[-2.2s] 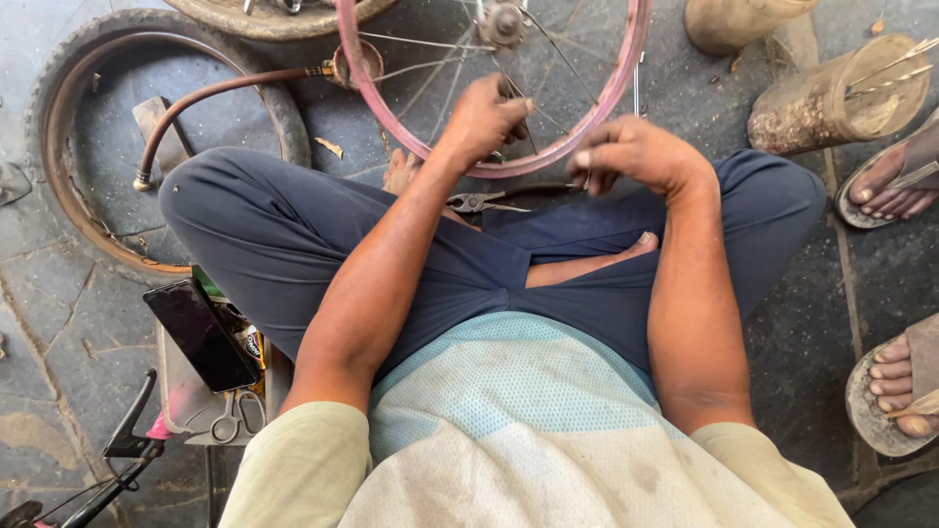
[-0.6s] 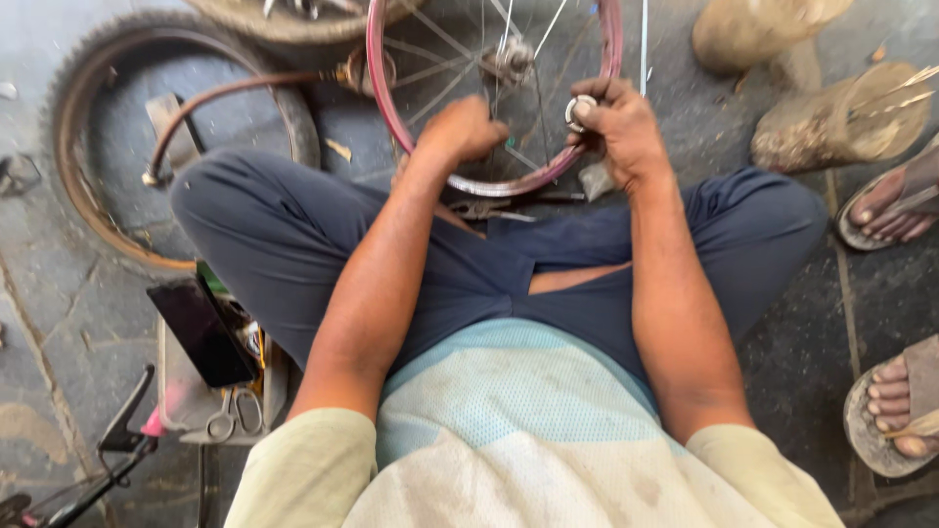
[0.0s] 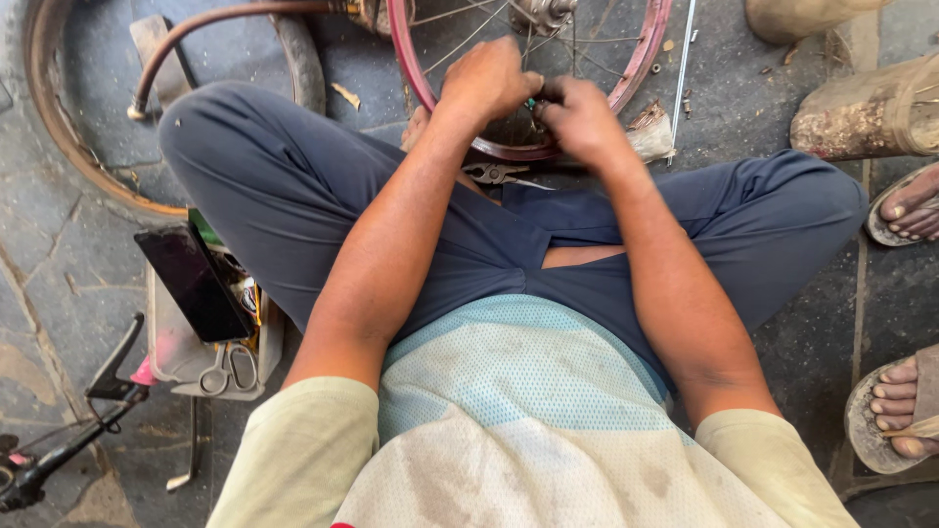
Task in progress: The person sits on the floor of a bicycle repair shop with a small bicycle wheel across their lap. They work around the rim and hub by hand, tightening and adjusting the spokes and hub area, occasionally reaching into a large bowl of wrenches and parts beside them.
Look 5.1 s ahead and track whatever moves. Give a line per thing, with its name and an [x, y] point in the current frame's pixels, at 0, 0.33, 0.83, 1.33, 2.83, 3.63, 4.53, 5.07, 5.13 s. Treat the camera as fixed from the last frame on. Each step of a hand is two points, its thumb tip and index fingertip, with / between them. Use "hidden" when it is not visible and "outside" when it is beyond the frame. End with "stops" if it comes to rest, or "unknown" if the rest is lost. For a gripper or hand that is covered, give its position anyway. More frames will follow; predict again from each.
pink-rimmed spoked bicycle wheel: [537, 15] [540, 19] [541, 17] [541, 13] [537, 14] [534, 17] [557, 3] [546, 13] [544, 14]
round metal spoke key: [541, 111] [537, 114] [539, 119] [531, 128] [537, 119] [531, 128] [561, 105] [547, 115] [547, 115]
left hand: [535, 81]/[507, 69] [535, 82]/[512, 70] [535, 82]/[513, 74] [539, 81]/[512, 65] [536, 81]/[508, 67] [533, 87]/[526, 91] [561, 75]/[539, 90] [552, 73]/[539, 90] [550, 75]/[538, 91]
right hand: [537, 109]/[536, 101] [537, 122]/[553, 106] [534, 131]/[548, 114] [527, 128]/[527, 119] [533, 126]/[528, 105] [545, 124]/[546, 107] [557, 100]/[564, 81] [539, 113]/[539, 100] [538, 119]/[538, 96]

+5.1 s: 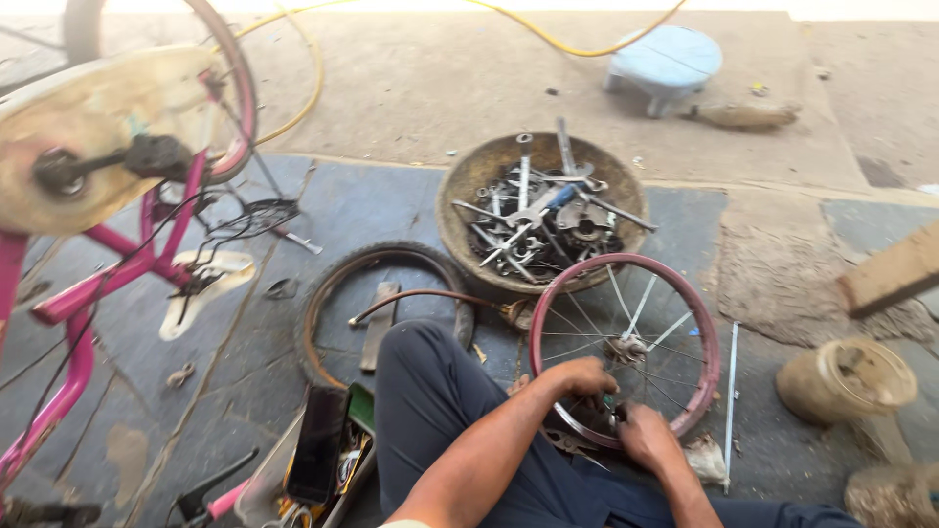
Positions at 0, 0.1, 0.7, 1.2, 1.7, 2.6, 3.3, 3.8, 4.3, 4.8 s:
round metal spoke key: [618, 419] [617, 419] [607, 419] hidden hidden [612, 419] [666, 427] [660, 424] [654, 420] [683, 409]
left hand: [625, 390]/[613, 399] [624, 391]/[613, 400] [613, 393]/[608, 391] [610, 389]/[605, 395] [609, 389]/[604, 390] [612, 395]/[601, 393] [608, 395]/[602, 393] [607, 396]/[597, 394] [608, 396]/[599, 391] [596, 391]/[582, 373]
right hand: [611, 415]/[612, 406] [610, 420]/[612, 403] [610, 415]/[611, 389] [602, 413]/[609, 408] [601, 413]/[601, 404] [614, 421]/[610, 411] [668, 419]/[667, 407] [629, 426]/[658, 416] [650, 414]/[650, 402] [689, 403]/[687, 391]

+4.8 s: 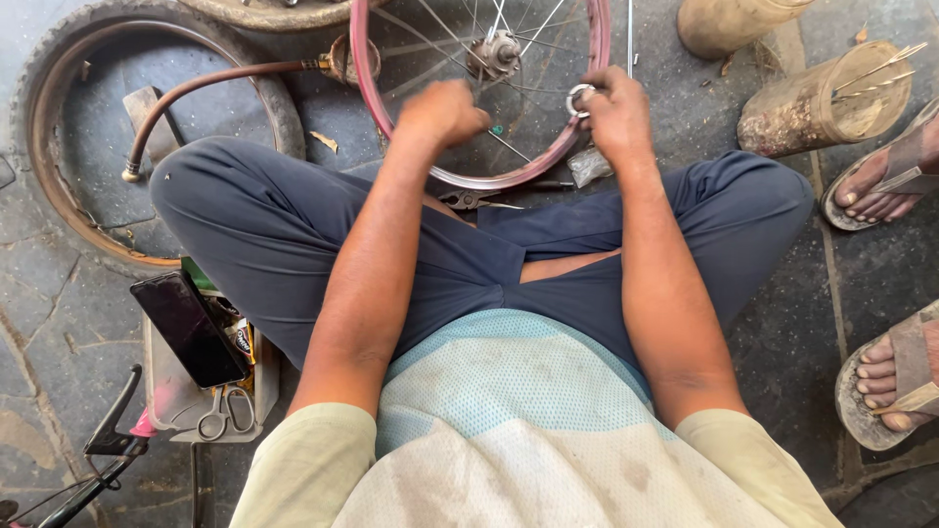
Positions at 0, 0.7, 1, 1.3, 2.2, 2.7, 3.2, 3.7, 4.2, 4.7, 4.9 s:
round metal spoke key: [580, 101] [529, 129] [520, 132] [523, 138] [523, 139] [538, 107] [513, 146] [512, 144] [515, 144] [517, 150] [522, 148]
left hand: [483, 121]/[462, 105] [457, 82]/[457, 68] [453, 74]/[457, 62] [466, 75]/[456, 54] [470, 75]/[455, 54] [492, 64]/[478, 49] [515, 117]/[507, 115] [514, 122]/[514, 115] [515, 127]/[516, 107] [506, 134]/[503, 112] [502, 131]/[495, 111]
right hand: [585, 91]/[581, 76] [526, 122]/[525, 105] [521, 130]/[519, 114] [529, 145]/[531, 129] [525, 139]/[516, 124] [543, 110]/[540, 93] [520, 139]/[525, 124] [518, 143]/[521, 123] [523, 141]/[531, 121] [517, 152]/[527, 138] [522, 147]/[526, 139]

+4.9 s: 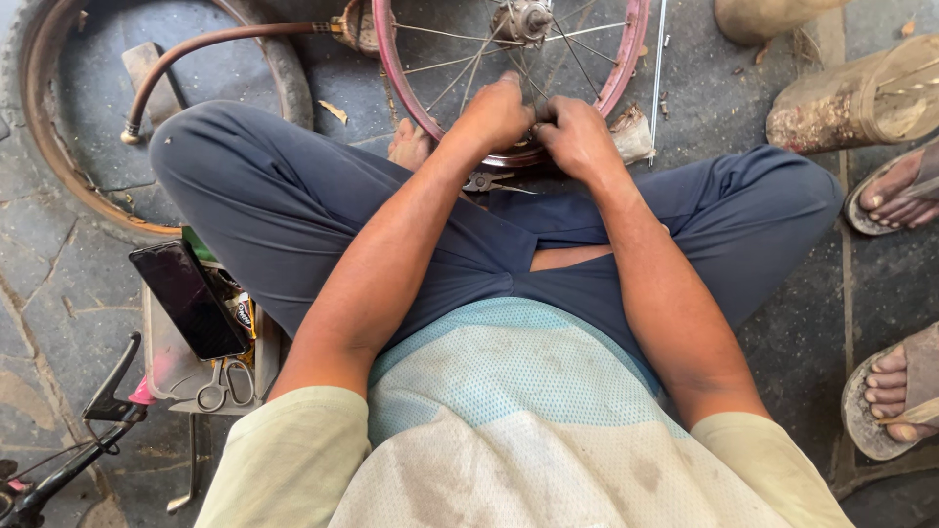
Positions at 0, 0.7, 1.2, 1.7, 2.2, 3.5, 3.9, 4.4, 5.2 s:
left hand: [518, 110]/[512, 88] [520, 110]/[511, 87] [516, 107]/[512, 91] [527, 128]/[515, 101] [519, 117]/[509, 101] [510, 114]/[503, 84] [525, 107]/[527, 96] [540, 86]/[528, 87] [545, 95]/[513, 84]
right hand: [538, 128]/[542, 120] [538, 131]/[535, 121] [516, 132]/[525, 117] [525, 147]/[523, 105] [531, 140]/[524, 113] [523, 132]/[519, 143] [522, 131]/[513, 136] [542, 131]/[549, 119] [550, 123]/[550, 111]

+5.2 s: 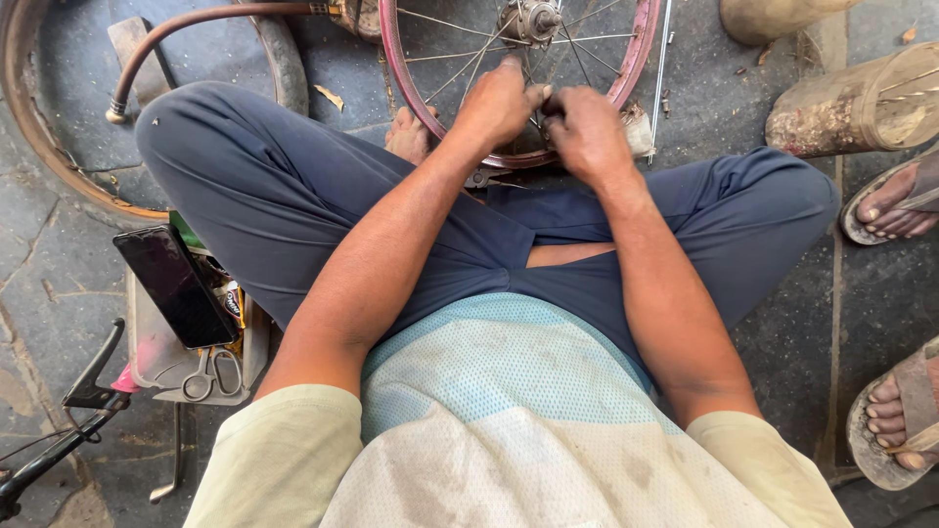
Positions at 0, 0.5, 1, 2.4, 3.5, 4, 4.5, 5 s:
left hand: [545, 89]/[514, 76] [548, 87]/[515, 73] [547, 90]/[520, 75] [549, 84]/[530, 89] [522, 79]/[506, 84] [522, 78]/[498, 76] stops
right hand: [550, 118]/[550, 105] [540, 141]/[552, 118] [551, 131]/[545, 118] [536, 141]/[538, 123] [555, 112]/[552, 101] [543, 130]/[549, 120] [532, 123]/[524, 105] [542, 101]/[539, 93]

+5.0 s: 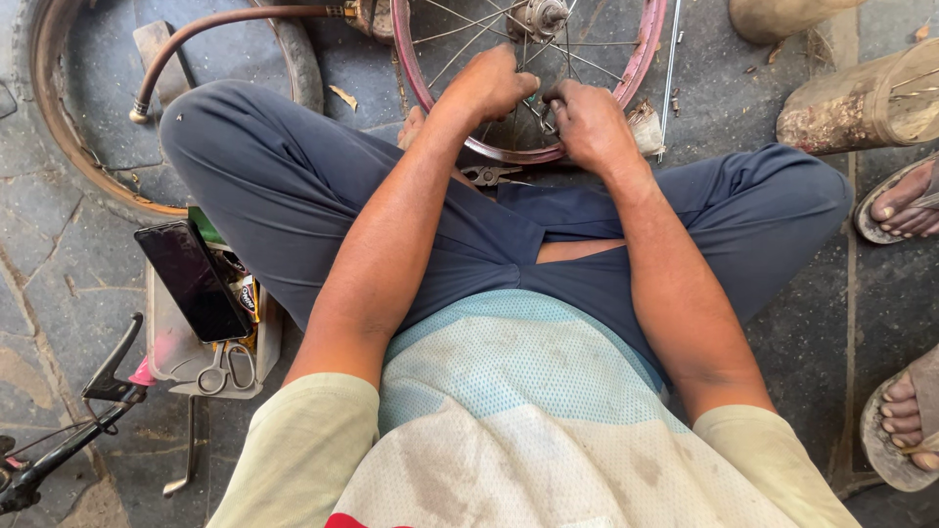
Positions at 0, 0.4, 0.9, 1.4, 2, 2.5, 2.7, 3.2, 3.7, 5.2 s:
round metal spoke key: [550, 117] [533, 112] [530, 125] hidden hidden hidden hidden hidden [543, 118] hidden
left hand: [532, 79]/[507, 80] [537, 80]/[510, 77] [535, 85]/[503, 73] [535, 123]/[529, 105] [534, 125]/[528, 100] [527, 121]/[533, 88] [526, 123]/[535, 92] [533, 111]/[529, 90] [529, 124]/[531, 88] [532, 115]/[533, 90]
right hand: [552, 101]/[549, 94] [530, 126]/[542, 107] [542, 119]/[531, 105] [539, 120]/[539, 100] [552, 128]/[551, 120] [537, 135]/[542, 121] [525, 127]/[529, 118] [546, 135]/[552, 117] [537, 132]/[534, 113] [557, 129]/[557, 119]

